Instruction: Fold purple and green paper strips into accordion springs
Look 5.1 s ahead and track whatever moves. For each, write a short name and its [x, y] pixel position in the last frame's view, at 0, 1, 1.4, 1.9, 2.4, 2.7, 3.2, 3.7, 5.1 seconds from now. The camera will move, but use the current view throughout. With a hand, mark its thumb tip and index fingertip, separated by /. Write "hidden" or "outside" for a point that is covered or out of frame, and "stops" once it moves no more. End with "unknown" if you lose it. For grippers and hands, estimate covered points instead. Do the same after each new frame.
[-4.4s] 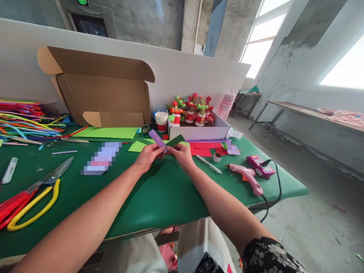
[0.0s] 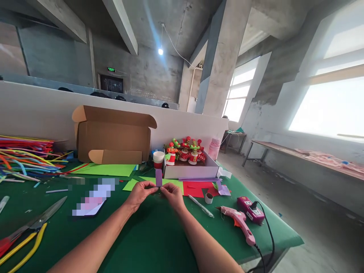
purple paper strip: [159, 177] [167, 183] [174, 179] [168, 185] [168, 181] [171, 185] [167, 181] [171, 185] [166, 185]
dark green paper strip: [159, 190] [154, 190] [159, 182] [155, 185] stops
right hand: [158, 187]/[162, 190] [158, 189]/[161, 190] [164, 182]/[164, 186] [168, 180]/[168, 183] [161, 184]/[161, 186] [162, 183]/[161, 187] [174, 175]/[172, 177] [162, 184]/[161, 188] [170, 177]/[170, 180]

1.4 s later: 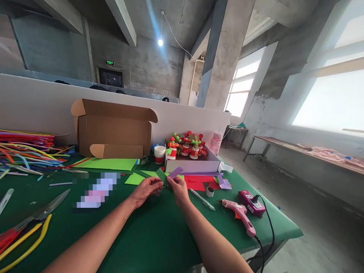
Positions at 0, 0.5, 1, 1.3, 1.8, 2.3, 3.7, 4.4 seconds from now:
purple paper strip: [175, 173] [170, 178] [169, 175] [172, 179] [169, 175] [172, 179] [168, 179] [167, 171]
left hand: [165, 182]/[161, 184] [165, 185]/[159, 189] [165, 183]/[158, 187] [166, 186]/[160, 189] [163, 183]/[156, 186] [165, 186]/[160, 189] [164, 185]/[158, 188] [159, 176]/[158, 177]
right hand: [166, 176]/[166, 180] [169, 174]/[169, 177] [163, 178]/[163, 179] [164, 177]/[163, 180] [176, 169]/[174, 171] [163, 178]/[162, 181] [172, 171]/[172, 174] [161, 179]/[165, 181]

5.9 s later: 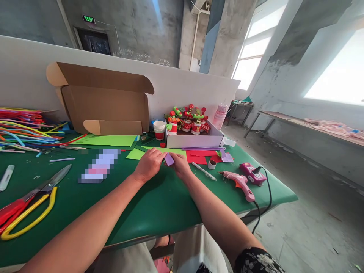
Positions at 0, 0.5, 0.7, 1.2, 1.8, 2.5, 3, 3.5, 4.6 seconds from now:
purple paper strip: [169, 159] [167, 162] [165, 162] [164, 160] [165, 158] [165, 161] [166, 165] [166, 165] [158, 164]
dark green paper strip: [163, 160] [158, 155] [159, 157] hidden hidden hidden hidden hidden [158, 151]
left hand: [162, 156]/[167, 154] [156, 152]/[161, 154] [163, 155]/[161, 161] [164, 154]/[159, 160] [165, 154]/[161, 160] [166, 157]/[160, 163] [165, 160]/[161, 164] [165, 162]/[162, 166] [167, 158]/[160, 160]
right hand: [167, 150]/[167, 156] [162, 157]/[163, 159] [161, 158]/[163, 158] [160, 158]/[169, 160] [164, 155]/[169, 158] [163, 159]/[162, 159] [162, 159]/[163, 161] [159, 158]/[164, 162] [161, 155]/[165, 157]

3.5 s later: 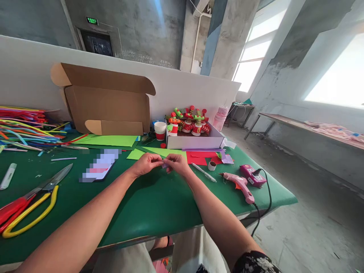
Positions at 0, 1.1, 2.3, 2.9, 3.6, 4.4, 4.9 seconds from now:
purple paper strip: [166, 165] [158, 164] [163, 162] stops
left hand: [166, 162]/[163, 167] [167, 159]/[160, 160] [167, 159]/[161, 163] [168, 160]/[160, 164] [165, 155]/[159, 160] [163, 157]/[159, 161] [165, 157]/[161, 162]
right hand: [159, 158]/[165, 163] [162, 156]/[166, 158] [164, 156]/[168, 159] [163, 157]/[168, 157] [163, 159]/[167, 155] stops

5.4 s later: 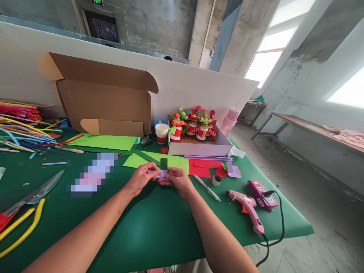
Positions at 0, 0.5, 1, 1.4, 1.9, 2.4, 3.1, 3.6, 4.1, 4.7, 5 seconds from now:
purple paper strip: [162, 174] [162, 174] [161, 175] [159, 177] [158, 178] [158, 175] [157, 175] [158, 174] [163, 159] [163, 165] [161, 164]
dark green paper strip: [164, 164] [165, 164] [161, 164] [161, 166] [159, 165] [160, 164] [164, 174] [164, 176] [164, 170] [160, 172] [160, 172]
left hand: [162, 171]/[157, 174] [162, 171]/[157, 175] [164, 172]/[159, 173] [164, 173]/[157, 176] [163, 172]/[155, 175] [162, 172]/[158, 171] [159, 170]/[166, 171] [158, 169]/[166, 167] [162, 168]/[163, 167] [164, 173]/[161, 175] [163, 171]/[159, 174]
right hand: [161, 174]/[164, 169] [162, 171]/[165, 168] [159, 171]/[164, 168] [159, 169]/[165, 173] [160, 170]/[162, 174] [158, 169]/[162, 174] [163, 168]/[165, 173] [165, 168]/[167, 172] [165, 168]/[170, 169] [162, 169]/[166, 173] [161, 169]/[164, 173]

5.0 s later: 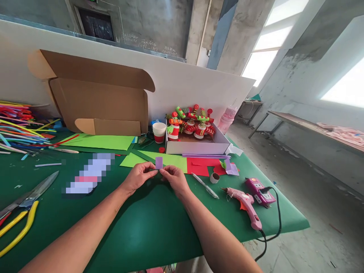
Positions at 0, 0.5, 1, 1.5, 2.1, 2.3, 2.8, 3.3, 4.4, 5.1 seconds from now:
purple paper strip: [159, 163] [161, 161] [161, 161] [165, 163] [158, 160] [158, 160] [162, 163] [162, 163] [154, 156] [161, 163]
left hand: [161, 170]/[157, 173] [163, 173]/[162, 176] [162, 171]/[160, 176] [163, 174]/[160, 179] [160, 167]/[156, 170] [159, 166]/[155, 168] [161, 168]/[157, 170] [163, 170]/[159, 172] [157, 162]/[152, 165] [162, 168]/[157, 171]
right hand: [159, 168]/[162, 172] [160, 167]/[163, 171] [158, 170]/[163, 170] [160, 166]/[163, 172] [158, 169]/[162, 171] [162, 165]/[164, 170] [158, 172]/[158, 173] [161, 168]/[162, 173] [166, 168]/[166, 174] [161, 170]/[160, 171]

